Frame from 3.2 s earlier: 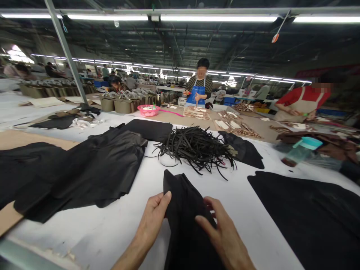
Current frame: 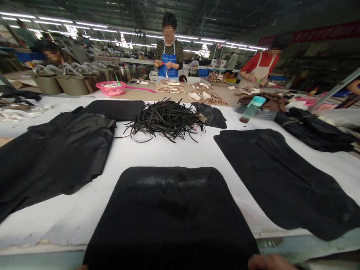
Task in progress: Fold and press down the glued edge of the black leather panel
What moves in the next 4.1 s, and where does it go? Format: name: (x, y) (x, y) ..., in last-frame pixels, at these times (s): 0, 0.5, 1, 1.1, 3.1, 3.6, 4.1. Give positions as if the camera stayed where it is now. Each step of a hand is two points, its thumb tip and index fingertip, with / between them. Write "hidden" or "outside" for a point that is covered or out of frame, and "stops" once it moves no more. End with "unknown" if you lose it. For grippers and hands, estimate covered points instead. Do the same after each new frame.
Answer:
black leather panel with slit: hidden (175, 218) (176, 214) (171, 218) (168, 222) (167, 222) (169, 227)

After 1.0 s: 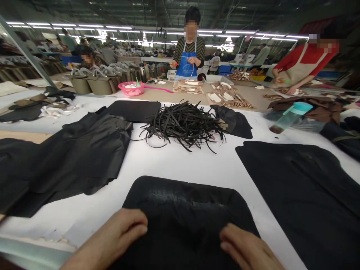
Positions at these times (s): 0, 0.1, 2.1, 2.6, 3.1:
black leather panel with slit: (186, 229) (181, 232) (176, 234) (176, 234) (177, 240)
left hand: (147, 213)/(148, 220) (149, 205)/(152, 208) unknown
right hand: (219, 229)/(216, 234) (214, 219)/(210, 221) (229, 186)/(230, 192) (231, 194)/(231, 191) (200, 202)/(196, 204)

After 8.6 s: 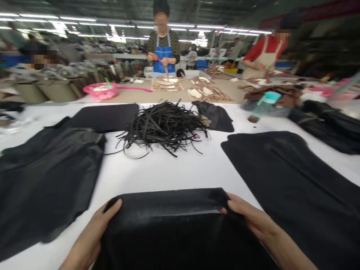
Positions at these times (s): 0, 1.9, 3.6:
black leather panel with slit: (177, 236) (130, 265) (172, 266)
right hand: (229, 205)/(217, 202) (220, 199)/(216, 192) (169, 146)/(167, 150)

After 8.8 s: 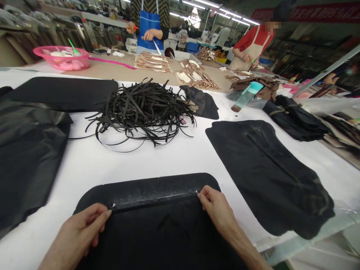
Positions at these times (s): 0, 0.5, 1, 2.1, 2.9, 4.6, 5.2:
thin black strip: (155, 203) (159, 202) (160, 202) (161, 203) (159, 204) (159, 204) (149, 211)
left hand: (114, 209)/(107, 224) (109, 210)/(105, 222) (105, 212)/(104, 221) (105, 225)/(122, 210) unknown
right hand: (202, 194)/(206, 204) (200, 194)/(205, 205) (201, 194)/(206, 205) (202, 194)/(206, 204) (205, 195)/(207, 203) (205, 211)/(192, 199) (164, 211)/(155, 202)

